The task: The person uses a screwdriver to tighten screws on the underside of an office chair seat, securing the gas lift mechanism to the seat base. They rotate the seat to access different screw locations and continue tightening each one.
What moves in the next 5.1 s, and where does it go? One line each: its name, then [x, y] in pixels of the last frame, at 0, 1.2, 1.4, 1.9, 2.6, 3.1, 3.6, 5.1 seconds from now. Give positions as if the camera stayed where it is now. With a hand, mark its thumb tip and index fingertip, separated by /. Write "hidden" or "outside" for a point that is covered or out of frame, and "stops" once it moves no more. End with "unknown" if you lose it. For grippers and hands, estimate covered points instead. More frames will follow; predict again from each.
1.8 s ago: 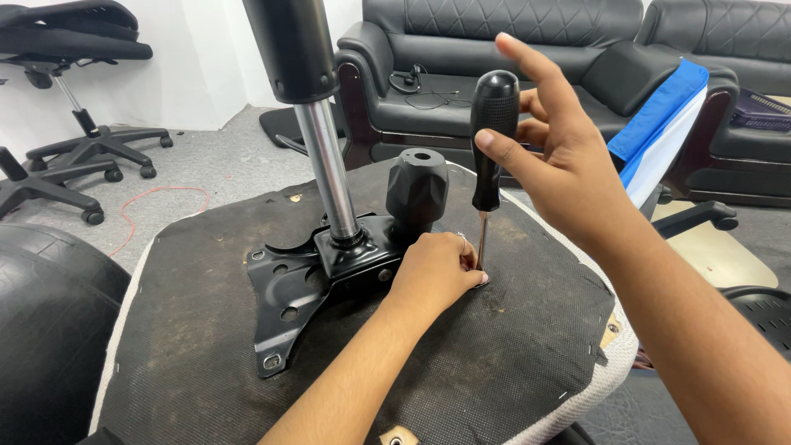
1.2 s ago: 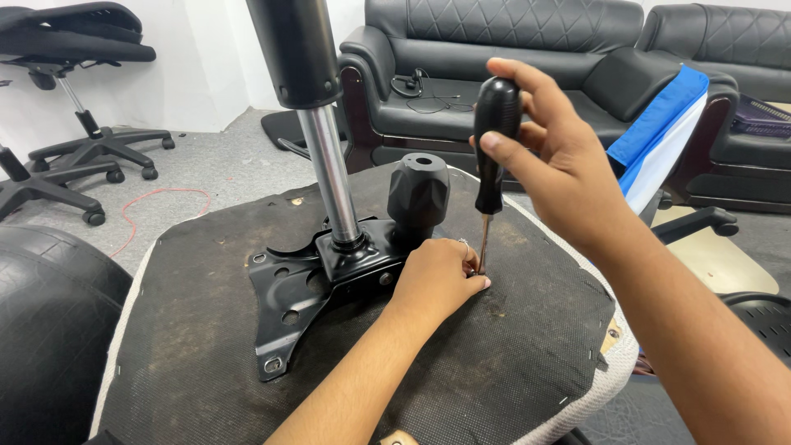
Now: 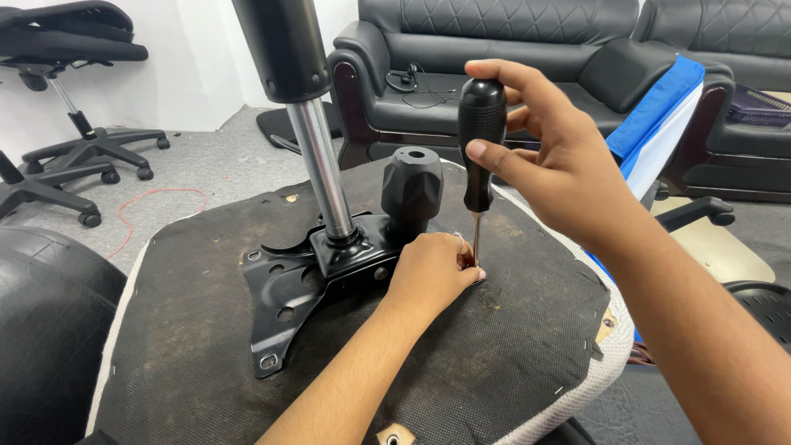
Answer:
black-handled screwdriver: [480, 176] [499, 174] [498, 172] [494, 173] [494, 174] [502, 177] stops
right hand: [470, 158]/[470, 74] [496, 121]/[514, 67] [484, 124]/[506, 71] [502, 126]/[504, 67] [500, 125]/[489, 68] [505, 135]/[503, 86] [498, 130]/[496, 71] [487, 142]/[497, 80]

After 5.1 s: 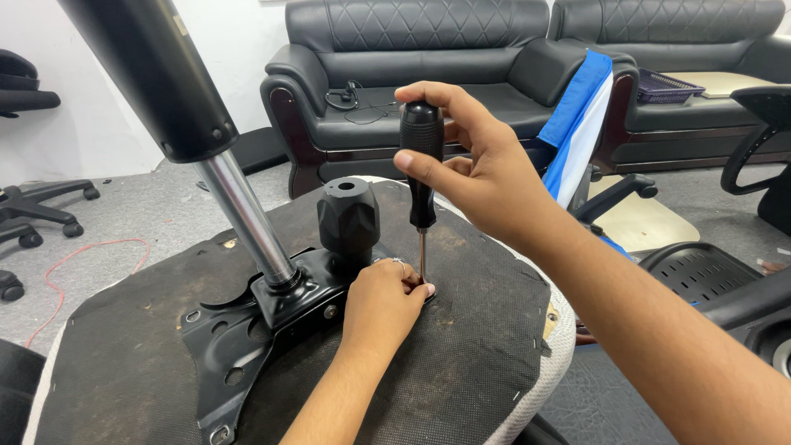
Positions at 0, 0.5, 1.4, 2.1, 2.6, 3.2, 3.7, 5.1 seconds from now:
black-handled screwdriver: [421, 193] [420, 189] [410, 195] [414, 196] [402, 198] [402, 205] [409, 198] [413, 191]
right hand: [402, 166]/[402, 105] [412, 153]/[406, 80] [405, 152]/[393, 92] [388, 171]/[396, 105] [380, 166]/[379, 104] [368, 188]/[371, 122] [386, 177]/[385, 107] [407, 159]/[398, 86]

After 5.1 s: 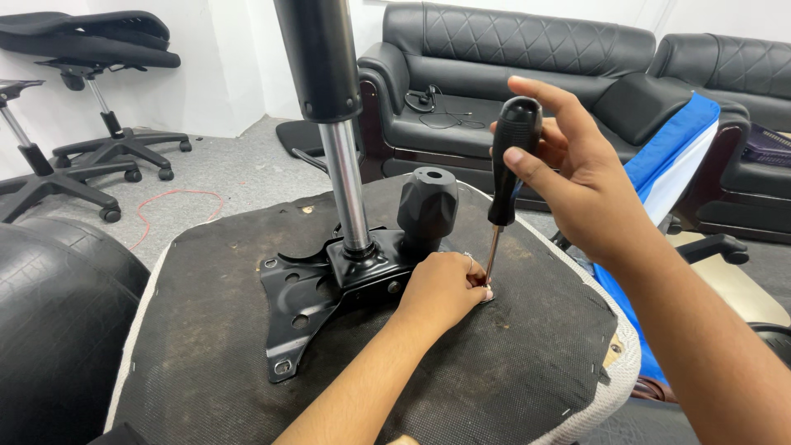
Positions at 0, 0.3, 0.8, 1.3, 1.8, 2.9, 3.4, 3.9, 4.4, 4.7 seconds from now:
left hand: [491, 295]/[484, 284] [491, 291]/[484, 281] [479, 284]/[486, 276] [485, 289]/[483, 282] [487, 289]/[481, 280] stops
right hand: [507, 160]/[514, 90] [492, 161]/[515, 101] [482, 173]/[506, 108] [486, 167]/[509, 98] [486, 160]/[510, 89] [491, 165]/[523, 91] [506, 158]/[528, 84] [501, 169]/[524, 82] [505, 156]/[515, 86] [499, 152]/[522, 92]

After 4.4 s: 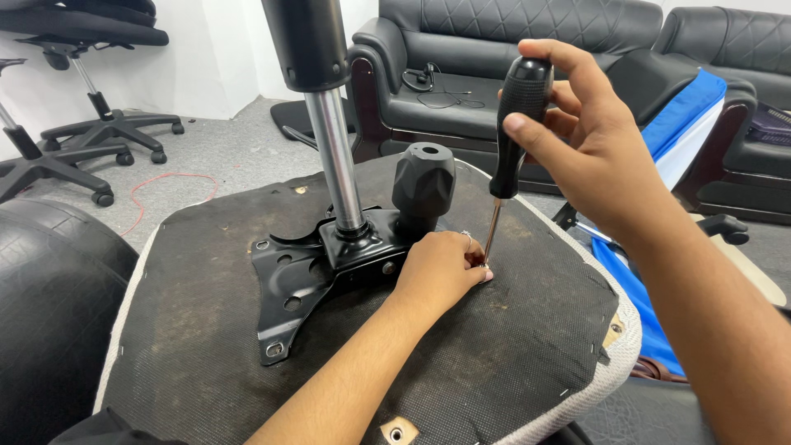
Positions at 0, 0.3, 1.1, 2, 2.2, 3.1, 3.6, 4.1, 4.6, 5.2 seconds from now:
black-handled screwdriver: [509, 162] [515, 163] [502, 160] [491, 166] [493, 165] [496, 165] [505, 162] [503, 165] [512, 161] [503, 161]
left hand: [491, 276]/[481, 263] [492, 274]/[482, 262] [492, 271]/[480, 264] [486, 277]/[478, 264] [486, 279]/[478, 264] [479, 292]/[483, 261] [467, 287]/[471, 262] [446, 277]/[449, 268] [457, 259]/[472, 255] [447, 257]/[474, 263]
right hand: [510, 129]/[521, 54] [503, 125]/[528, 59] [509, 112]/[518, 51] [481, 123]/[493, 56] [482, 117]/[494, 52] [497, 114]/[492, 52] [505, 103]/[511, 55] [493, 118]/[506, 62] [499, 108]/[519, 53] [507, 107]/[512, 50]

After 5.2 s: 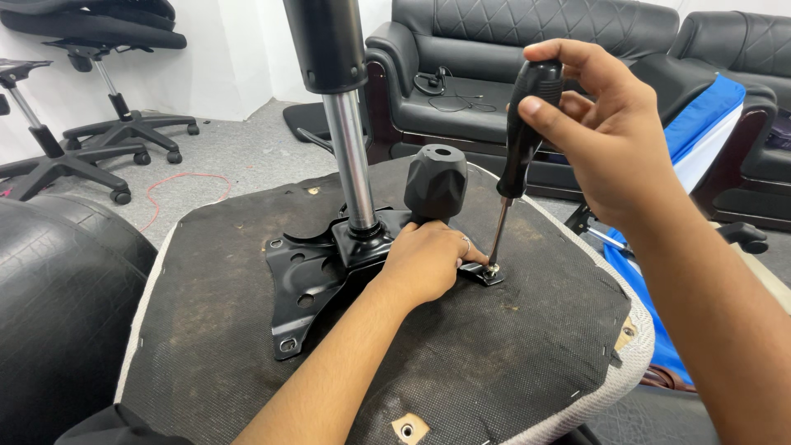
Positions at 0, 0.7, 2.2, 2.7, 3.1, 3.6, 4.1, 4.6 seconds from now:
left hand: [458, 257]/[485, 263] [458, 259]/[487, 265] [479, 280]/[485, 266] stops
right hand: [522, 108]/[527, 52] [515, 119]/[534, 48] [503, 129]/[520, 54] [520, 122]/[539, 54] [518, 125]/[536, 54] [507, 128]/[529, 54] [509, 129]/[523, 59] [506, 135]/[516, 58]

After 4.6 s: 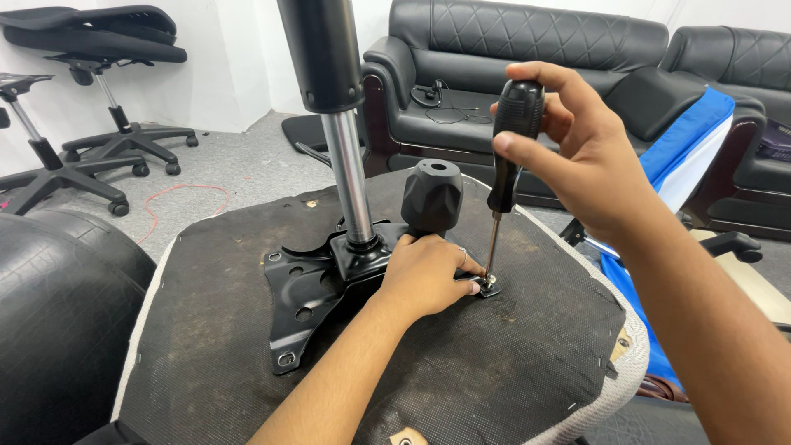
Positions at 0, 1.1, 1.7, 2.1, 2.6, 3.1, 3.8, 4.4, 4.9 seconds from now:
black-handled screwdriver: [507, 177] [513, 183] [520, 183] [513, 180] [589, 153] [597, 183] [593, 193] stops
left hand: [477, 294]/[481, 279] [476, 293]/[479, 282] [480, 288]/[480, 283] [484, 280]/[484, 273] [485, 276]/[494, 276] [501, 285]/[490, 274] [499, 290]/[498, 283] [503, 294]/[479, 284] [503, 293]/[482, 268]
right hand: [500, 150]/[508, 77] [502, 156]/[514, 90] [510, 137]/[522, 78] [494, 144]/[506, 81] [606, 83]/[632, 40] [603, 116]/[634, 65] [591, 131]/[624, 77] [593, 126]/[614, 91] [589, 124]/[607, 98]

